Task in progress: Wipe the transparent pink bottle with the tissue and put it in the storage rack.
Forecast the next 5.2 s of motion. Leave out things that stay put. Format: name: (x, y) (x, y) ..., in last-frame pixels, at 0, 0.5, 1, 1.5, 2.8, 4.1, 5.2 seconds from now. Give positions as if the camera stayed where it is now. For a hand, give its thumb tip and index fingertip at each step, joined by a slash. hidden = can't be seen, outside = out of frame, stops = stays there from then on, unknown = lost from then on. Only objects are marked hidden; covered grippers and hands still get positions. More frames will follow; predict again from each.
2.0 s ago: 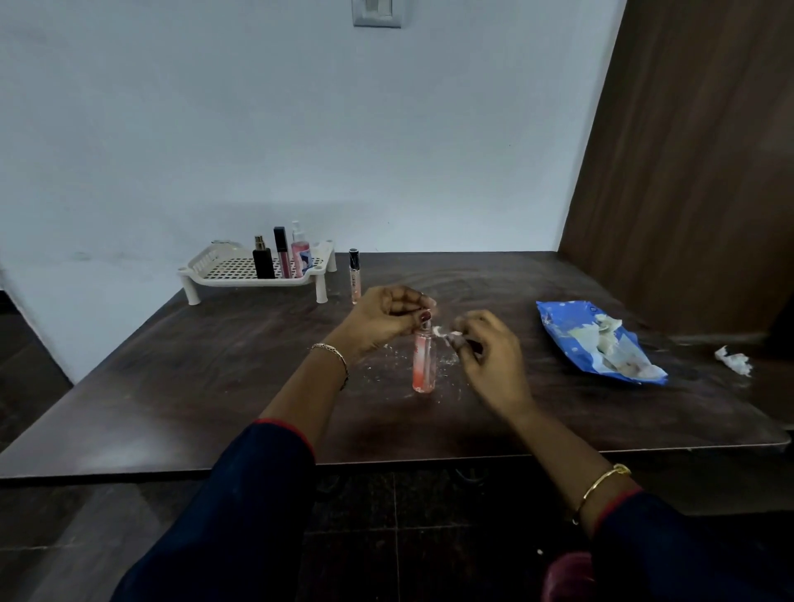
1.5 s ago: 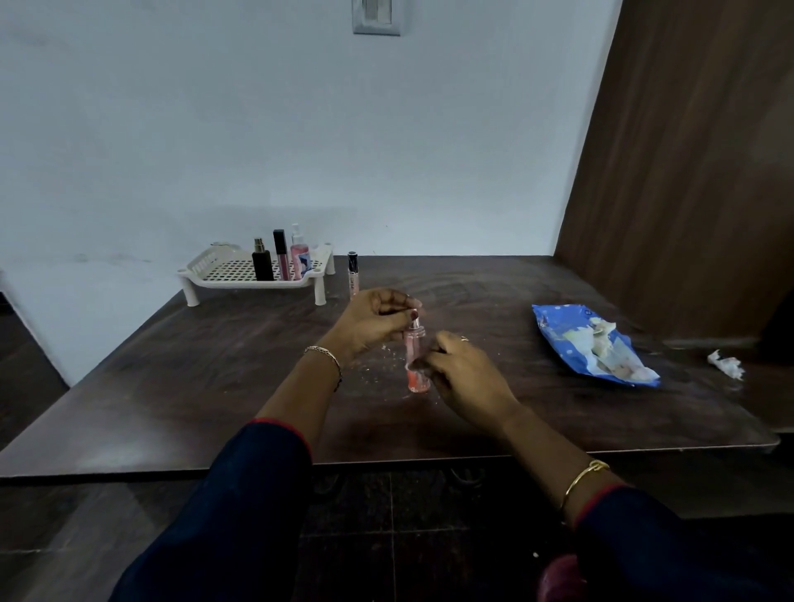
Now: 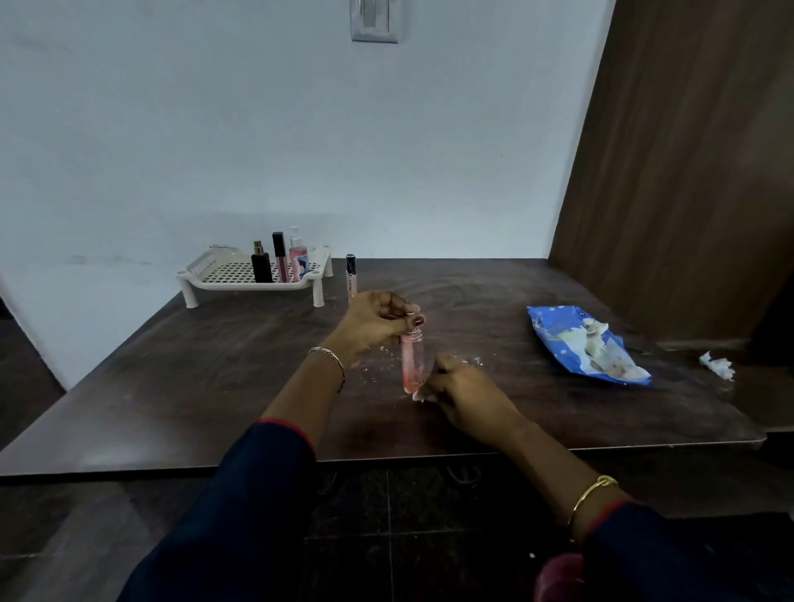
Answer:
transparent pink bottle: (413, 359) (406, 358) (401, 357) (394, 360) (380, 358) (385, 355) (365, 360)
small white tissue: (419, 396) (408, 347) (422, 386) hidden (385, 394) (382, 388) (373, 357)
left hand: (418, 325)/(416, 315) (407, 323)/(409, 311) (401, 324)/(405, 311) (394, 322)/(398, 312) (378, 327)/(381, 309) (395, 322)/(385, 314) (359, 326)/(364, 311)
right hand: (432, 397)/(420, 394) (421, 349)/(405, 344) (434, 385)/(425, 382) (405, 340)/(391, 333) (398, 393)/(385, 384) (386, 387)/(378, 374) (382, 356)/(369, 354)

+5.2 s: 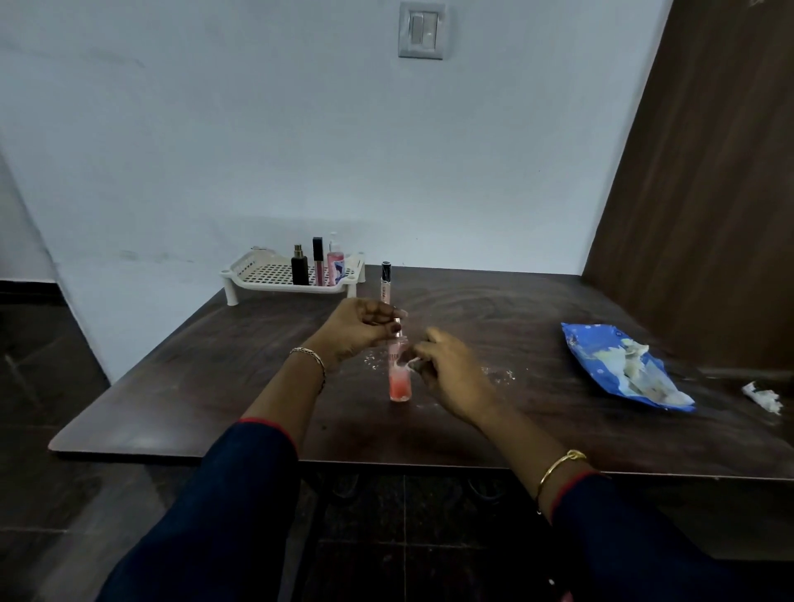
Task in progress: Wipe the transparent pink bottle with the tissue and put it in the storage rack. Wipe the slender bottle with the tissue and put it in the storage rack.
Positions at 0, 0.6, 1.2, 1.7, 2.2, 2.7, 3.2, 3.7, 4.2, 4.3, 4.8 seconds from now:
transparent pink bottle: (399, 366) (393, 362) (279, 259) stops
slender bottle with black cap: (386, 284) (386, 284) (386, 284) (386, 284) (386, 284) (386, 284) (386, 284) (385, 292) (388, 292) (394, 295) (458, 362)
small white tissue: (408, 364) (412, 362) (373, 308) (345, 301) (345, 301) (347, 304) (384, 307) (426, 309) (433, 308) (441, 311) (495, 343)
left hand: (396, 333)/(401, 318) (384, 329)/(388, 316) (272, 226)/(271, 217) (277, 234)/(273, 229) (275, 236)/(272, 232) (279, 220)/(273, 219) (354, 229)/(349, 228) (397, 256)/(387, 260) (396, 263)/(391, 263) (404, 266)/(397, 264) (467, 326)/(464, 320)
right hand: (418, 363)/(404, 361) (420, 360)/(415, 357) (379, 309)/(374, 301) (351, 302)/(347, 295) (350, 302)/(346, 296) (351, 305)/(348, 297) (387, 308)/(384, 304) (429, 309)/(429, 310) (438, 309)/(439, 303) (446, 313)/(447, 306) (498, 345)/(501, 337)

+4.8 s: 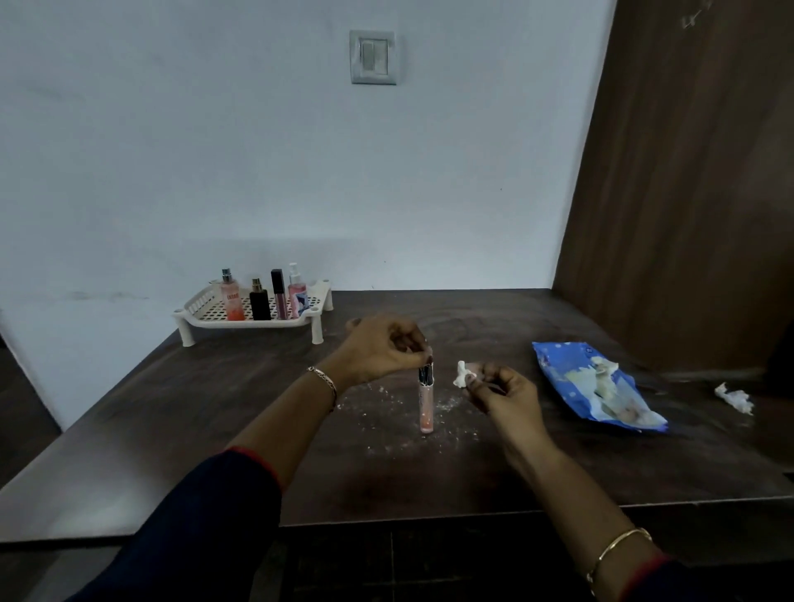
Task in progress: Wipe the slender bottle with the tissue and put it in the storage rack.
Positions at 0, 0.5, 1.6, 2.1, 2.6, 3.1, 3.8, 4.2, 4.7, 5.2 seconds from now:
small white tissue: (463, 375) (425, 369) (425, 434) (424, 388) (423, 387) (420, 429) (419, 416) (423, 393) (417, 430) (422, 368)
left hand: (431, 360)/(428, 354) (414, 336)/(429, 365) (433, 351)/(426, 372) (441, 363)/(428, 367) (432, 364)/(429, 363) (429, 368)/(424, 370) (431, 365)/(425, 363) (434, 367)/(426, 364) (418, 366)/(418, 358) (420, 364)/(420, 362)
right hand: (466, 376)/(469, 368) (444, 384)/(436, 368) (437, 443)/(439, 440) (435, 402)/(431, 390) (437, 394)/(433, 388) (436, 438)/(433, 442) (431, 427)/(427, 419) (440, 393)/(436, 389) (430, 429)/(423, 424) (442, 367)/(441, 363)

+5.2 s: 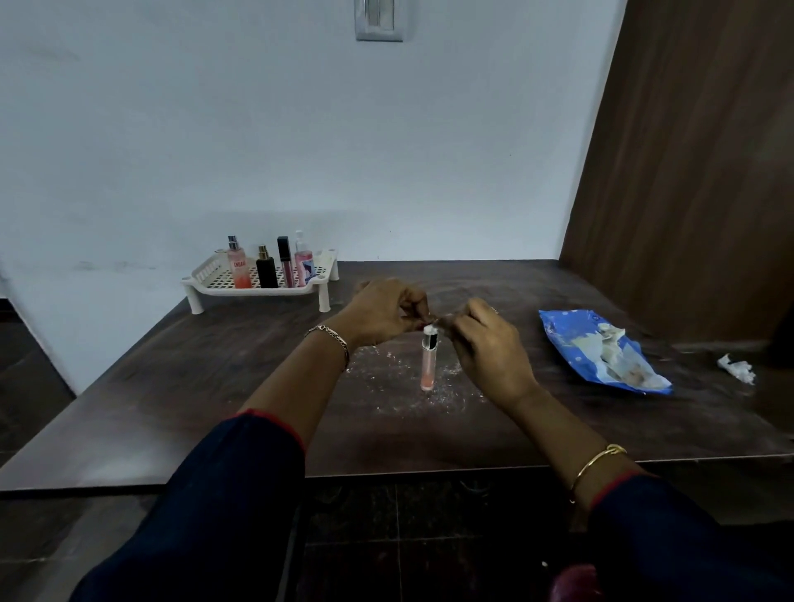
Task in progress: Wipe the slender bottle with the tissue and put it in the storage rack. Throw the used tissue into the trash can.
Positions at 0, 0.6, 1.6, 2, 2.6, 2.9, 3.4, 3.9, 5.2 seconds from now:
slender bottle with black cap: (428, 359) (430, 356) (426, 361) (425, 360) (425, 361) (425, 360) (412, 358) (246, 299) (211, 262)
small white tissue: (431, 330) (426, 390) (423, 391) (423, 340) (425, 359) (430, 355) (430, 343) (327, 315) (302, 290)
left hand: (428, 326)/(428, 324) (442, 320)/(424, 324) (439, 331)/(421, 329) (432, 326)/(424, 328) (433, 328)/(422, 328) (432, 329)/(421, 327) (411, 332)/(407, 322) (253, 267)/(238, 261) (217, 239)/(206, 233)
right hand: (449, 329)/(449, 325) (431, 386)/(435, 386) (435, 392)/(432, 389) (440, 335)/(440, 335) (444, 357)/(440, 355) (444, 356)/(446, 358) (435, 344)/(441, 343) (332, 317)/(335, 317) (305, 293)/(305, 284)

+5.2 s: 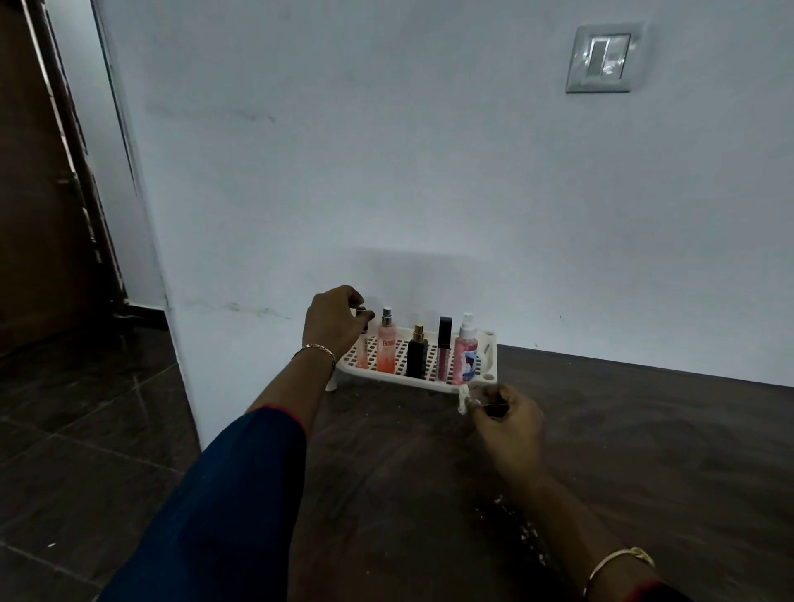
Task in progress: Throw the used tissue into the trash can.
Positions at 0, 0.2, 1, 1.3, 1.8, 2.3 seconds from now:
small white tissue: (466, 396) (466, 394) (677, 510) outside hidden outside
left hand: (372, 312)/(361, 303) (371, 308)/(361, 295) (706, 507)/(670, 467) outside unknown
right hand: (469, 401)/(471, 388) (468, 397)/(470, 388) (684, 529)/(713, 515) outside unknown

